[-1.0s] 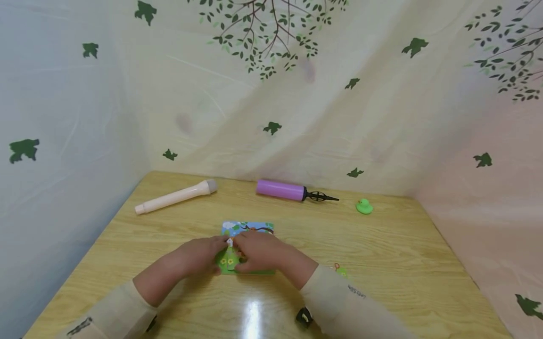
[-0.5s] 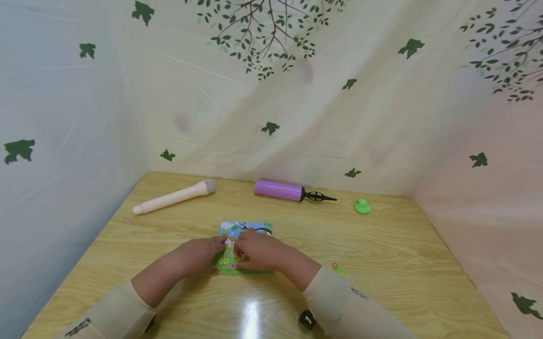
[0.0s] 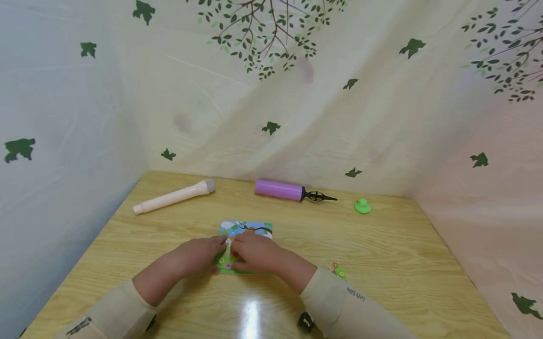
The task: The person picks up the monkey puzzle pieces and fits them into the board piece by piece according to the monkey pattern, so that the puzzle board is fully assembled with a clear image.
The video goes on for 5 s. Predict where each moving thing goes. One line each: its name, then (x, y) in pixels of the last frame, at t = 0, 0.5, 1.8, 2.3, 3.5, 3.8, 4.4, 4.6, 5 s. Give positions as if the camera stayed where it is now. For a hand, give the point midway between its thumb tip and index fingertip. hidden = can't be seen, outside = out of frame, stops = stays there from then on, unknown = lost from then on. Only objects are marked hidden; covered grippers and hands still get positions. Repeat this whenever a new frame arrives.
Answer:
puzzle piece with monkey head and pink flower: hidden hidden (316, 274) (314, 272) (258, 256) (248, 258) (245, 262) stops
right hand: (234, 262) (234, 266) (302, 258) (313, 271) (259, 257) (248, 260) (244, 261) stops

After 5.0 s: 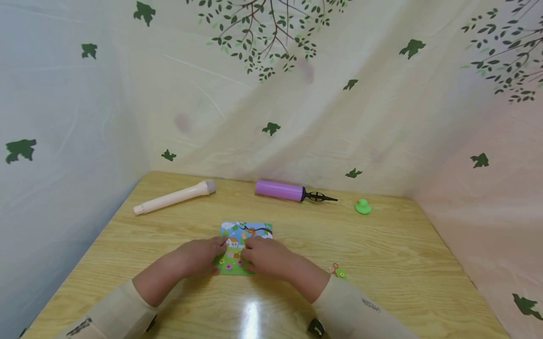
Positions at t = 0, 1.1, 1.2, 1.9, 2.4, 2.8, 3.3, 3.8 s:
green puzzle piece with monkey arm: (337, 272) (337, 274) (335, 269) (320, 264) (297, 263) (268, 260) (263, 261) (261, 263)
right hand: (244, 262) (327, 269) (332, 273) (321, 269) (297, 266) (267, 261) (260, 263) (259, 264)

